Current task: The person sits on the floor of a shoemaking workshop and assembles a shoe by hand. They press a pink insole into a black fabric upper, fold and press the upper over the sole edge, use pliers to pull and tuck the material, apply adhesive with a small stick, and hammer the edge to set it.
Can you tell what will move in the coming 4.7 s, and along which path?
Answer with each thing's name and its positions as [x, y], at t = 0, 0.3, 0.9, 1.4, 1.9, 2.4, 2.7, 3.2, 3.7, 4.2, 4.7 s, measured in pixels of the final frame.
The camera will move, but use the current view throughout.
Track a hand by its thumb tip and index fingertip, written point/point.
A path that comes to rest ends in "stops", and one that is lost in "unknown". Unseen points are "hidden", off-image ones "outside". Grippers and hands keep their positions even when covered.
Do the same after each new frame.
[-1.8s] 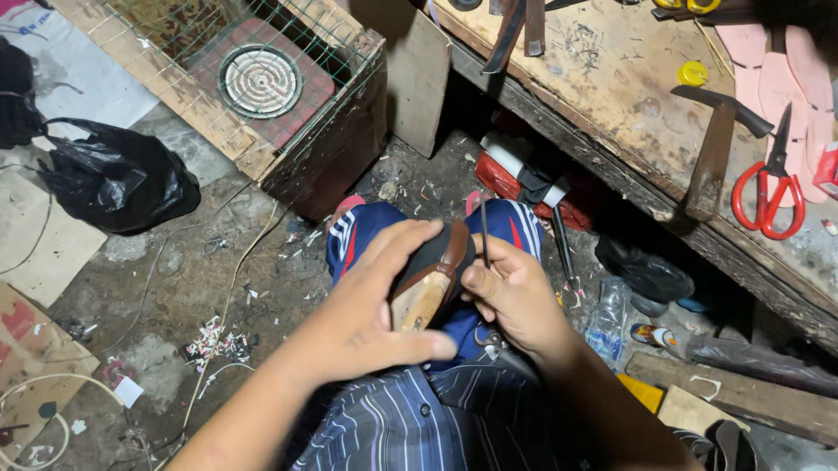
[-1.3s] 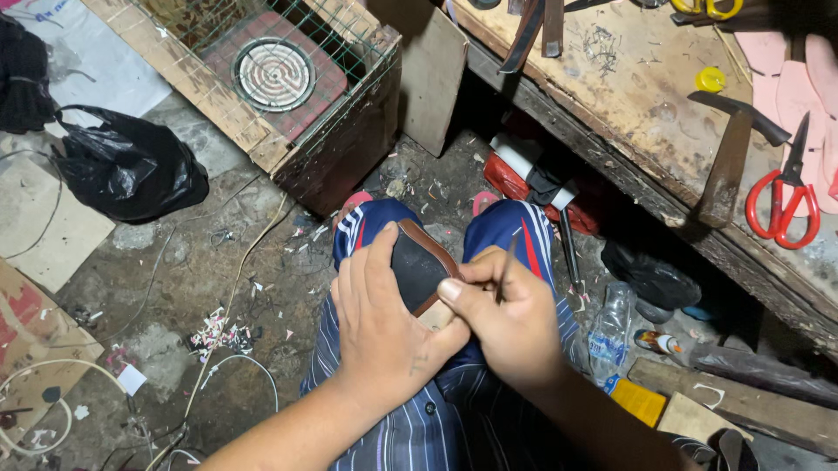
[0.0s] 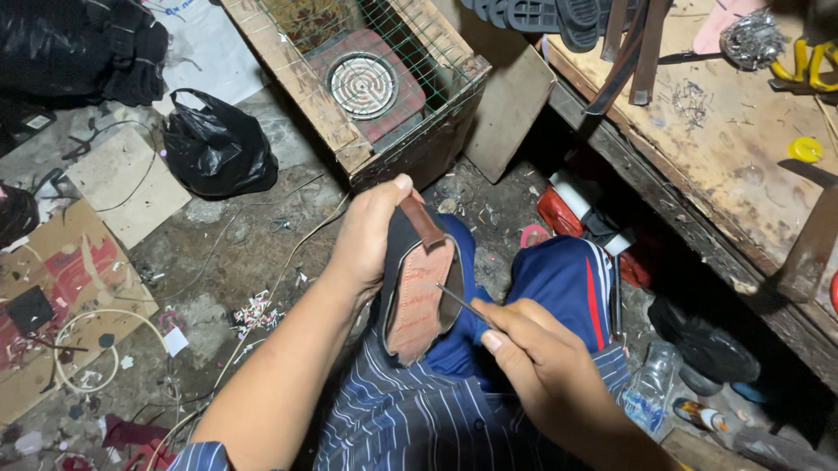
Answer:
black shoe upper on a wooden last: [419, 285] [431, 265] [465, 311] [470, 335] [459, 338] [468, 345] [468, 333] [473, 354] [459, 340] [467, 313] [497, 324]
thin metal rod: [471, 309] [469, 306] [523, 304] [523, 318] [501, 294] [554, 333] [545, 358] [527, 422] [524, 374] [515, 344] [529, 344]
left hand: [398, 182]/[418, 210] [406, 178]/[425, 202] [484, 283]/[471, 239] [493, 325]/[478, 306] [482, 297]/[470, 291] [495, 334]/[480, 301] [489, 338]/[463, 269] [478, 340]/[506, 321] [464, 323]/[469, 309] [474, 261]/[483, 255] [514, 285]/[521, 271]
right hand: [489, 341]/[477, 306] [486, 330]/[479, 303] [527, 316]/[528, 292] [530, 326]/[533, 306] [517, 306]/[514, 306] [499, 350]/[492, 323] [488, 371]/[496, 303] [489, 401]/[490, 334] [469, 372]/[487, 314] [531, 354]/[532, 336] [537, 357]/[539, 335]

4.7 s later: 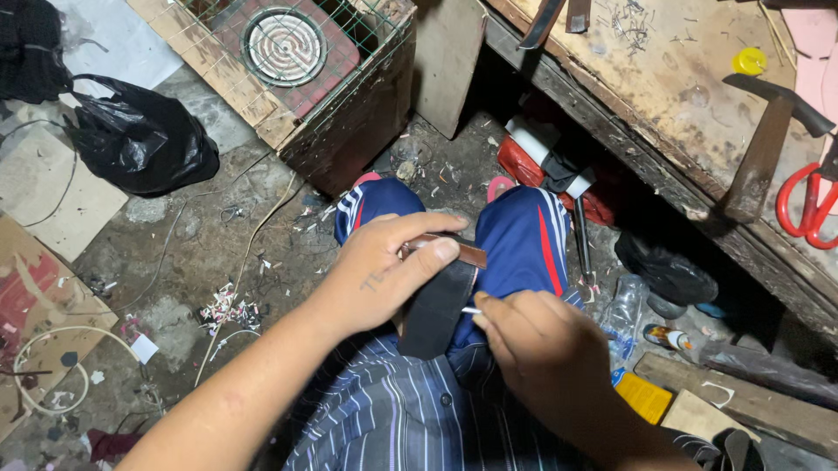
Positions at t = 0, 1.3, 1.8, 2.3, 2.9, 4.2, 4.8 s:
black shoe upper on a wooden last: [437, 296] [438, 273] [442, 303] [427, 293] [364, 180] [413, 288] [359, 242]
thin metal rod: [474, 311] [486, 275] [484, 263] [483, 254] [725, 89] [715, 121] [715, 121]
grey-handled pliers: hidden hidden hidden [522, 320] [522, 320] [507, 334] [443, 283]
left hand: [448, 252]/[459, 234] [464, 287]/[445, 260] [466, 316]/[444, 299] [434, 245]/[431, 240] [338, 134]/[348, 107] [426, 304]/[434, 279] [362, 251]/[376, 214]
right hand: [484, 324]/[483, 301] [494, 280]/[499, 263] [498, 309]/[490, 296] [511, 266]/[499, 252] [718, 90]/[733, 68] [519, 379]/[487, 290] [412, 297]/[425, 280]

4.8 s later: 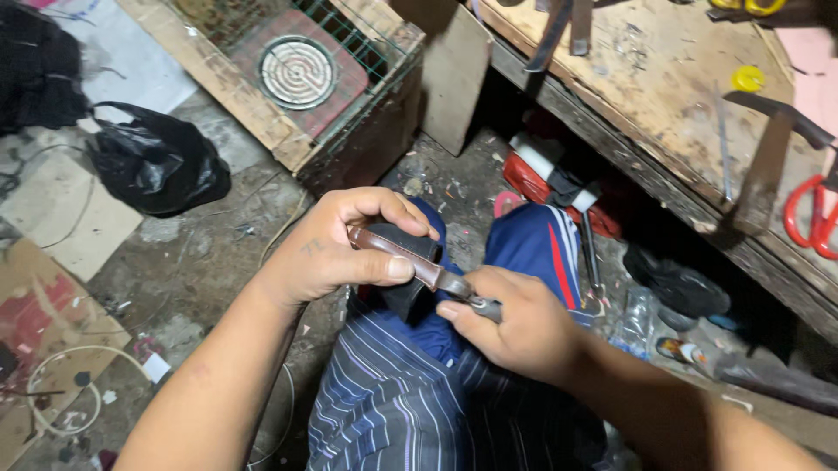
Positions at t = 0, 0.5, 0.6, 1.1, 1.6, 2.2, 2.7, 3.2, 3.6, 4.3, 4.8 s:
black shoe upper on a wooden last: [399, 266] [390, 246] [403, 238] [399, 246] [434, 299] [430, 254] [477, 221] [545, 267] [557, 254] [526, 267] [502, 251]
grey-handled pliers: [477, 302] [441, 261] [451, 258] [453, 307] [512, 334] [493, 292] [530, 281] [576, 316] [583, 307] [588, 343] [550, 374]
left hand: [403, 274]/[414, 238] [391, 227]/[399, 191] [408, 225]/[396, 169] [407, 264]/[395, 194] [436, 329]/[456, 270] [434, 289]/[454, 215] [478, 241]/[500, 165] [578, 266]/[604, 236] [585, 253]/[607, 229] [553, 297]/[596, 235] [497, 284]/[507, 199]
right hand: [445, 316]/[457, 299] [413, 267]/[423, 253] [423, 261]/[433, 253] [452, 321]/[423, 316] [534, 350]/[483, 349] [473, 329]/[472, 303] [512, 268]/[495, 261] [564, 295]/[551, 303] [578, 299]/[554, 286] [570, 340]/[552, 329] [555, 399]/[555, 347]

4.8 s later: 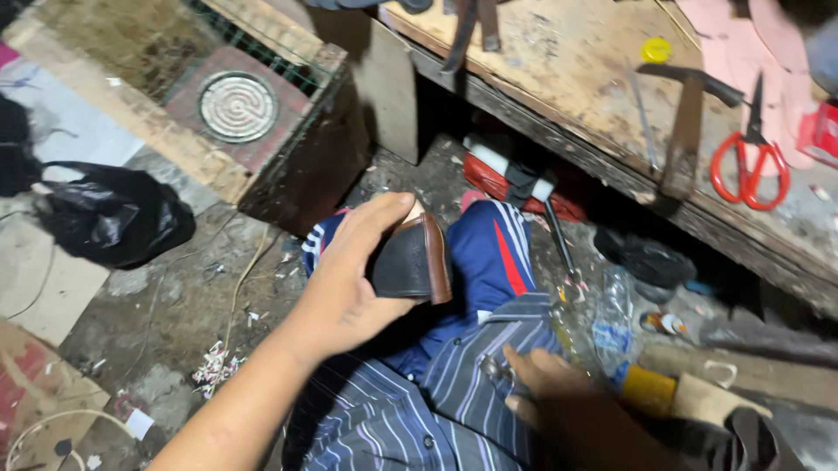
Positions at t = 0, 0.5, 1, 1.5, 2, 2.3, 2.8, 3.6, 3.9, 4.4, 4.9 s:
black shoe upper on a wooden last: [412, 259] [380, 256] [322, 265] [398, 332] [391, 386] [391, 303] [369, 295] [346, 296] [353, 291] [347, 286] [327, 303]
grey-handled pliers: [505, 377] [492, 359] stops
left hand: [415, 294]/[407, 205] [349, 271]/[337, 223] [303, 300]/[326, 228] [383, 370]/[410, 311] [392, 422]/[423, 378] [384, 324]/[409, 288] [375, 314]/[380, 266] [320, 253]/[360, 228] [321, 229]/[351, 229] [311, 241]/[324, 253] [303, 226]/[337, 217]
right hand: [518, 401]/[512, 346] [414, 291]/[417, 245] [467, 317]/[462, 292] [493, 345]/[501, 324] [365, 428]/[420, 381] [434, 217]/[417, 221] [413, 292]/[412, 266] [392, 239]/[375, 233] [396, 233]/[386, 234] [389, 240]/[385, 225] [307, 258]/[302, 204]

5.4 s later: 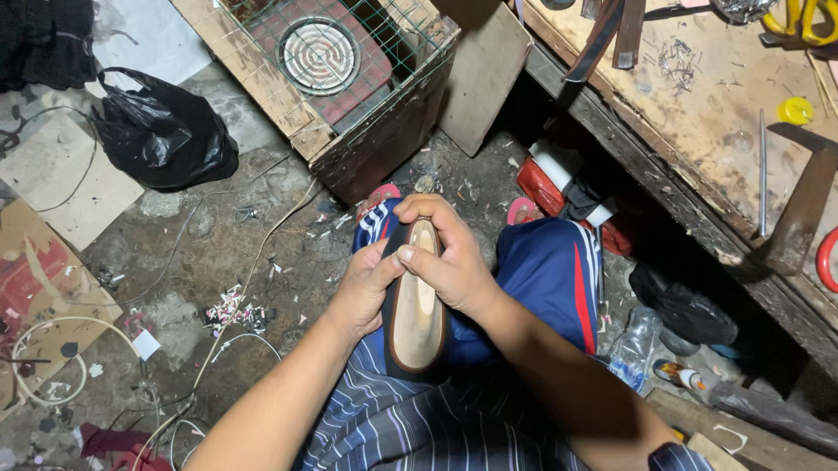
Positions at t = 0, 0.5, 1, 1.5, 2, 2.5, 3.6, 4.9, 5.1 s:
black shoe upper on a wooden last: [416, 298] [414, 302] [414, 306] [445, 316] [463, 326] [481, 279] [491, 277] [484, 265] [485, 258]
grey-handled pliers: [549, 413] [549, 413] [549, 413] [549, 413] [549, 413] [548, 415] [611, 370] [532, 299] [539, 300]
left hand: [414, 238]/[438, 226] [413, 252]/[436, 241] [397, 273]/[431, 246] [409, 298]/[411, 299] [463, 328]/[467, 291] [506, 300]/[520, 261] [507, 296]/[524, 255] [529, 272]/[517, 231] [529, 262]/[515, 231]
right hand: [408, 253]/[406, 220] [407, 263]/[408, 233] [458, 255]/[439, 232] [487, 284]/[472, 263] [525, 285]/[497, 266] [541, 434]/[549, 406] [591, 380]/[587, 321] [524, 317]/[543, 310] [531, 316]/[548, 306]

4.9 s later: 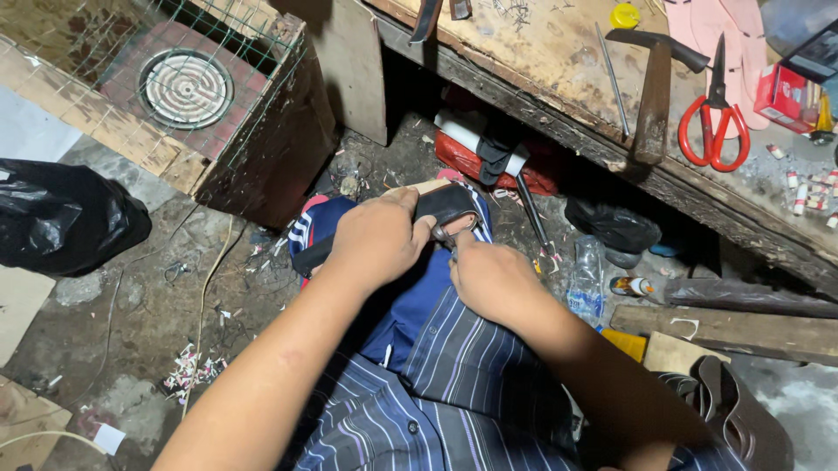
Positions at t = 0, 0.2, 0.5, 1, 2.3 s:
grey-handled pliers: [450, 243] [453, 239] [454, 215] [469, 210] [384, 295]
left hand: [434, 217]/[414, 183] [432, 208]/[415, 185] [433, 209]/[417, 172] [420, 222]/[414, 170] [340, 279]/[340, 233]
right hand: [454, 265]/[471, 252] [456, 260]/[470, 246] [453, 243]/[467, 219] [449, 232]/[458, 212] [394, 311]/[387, 256]

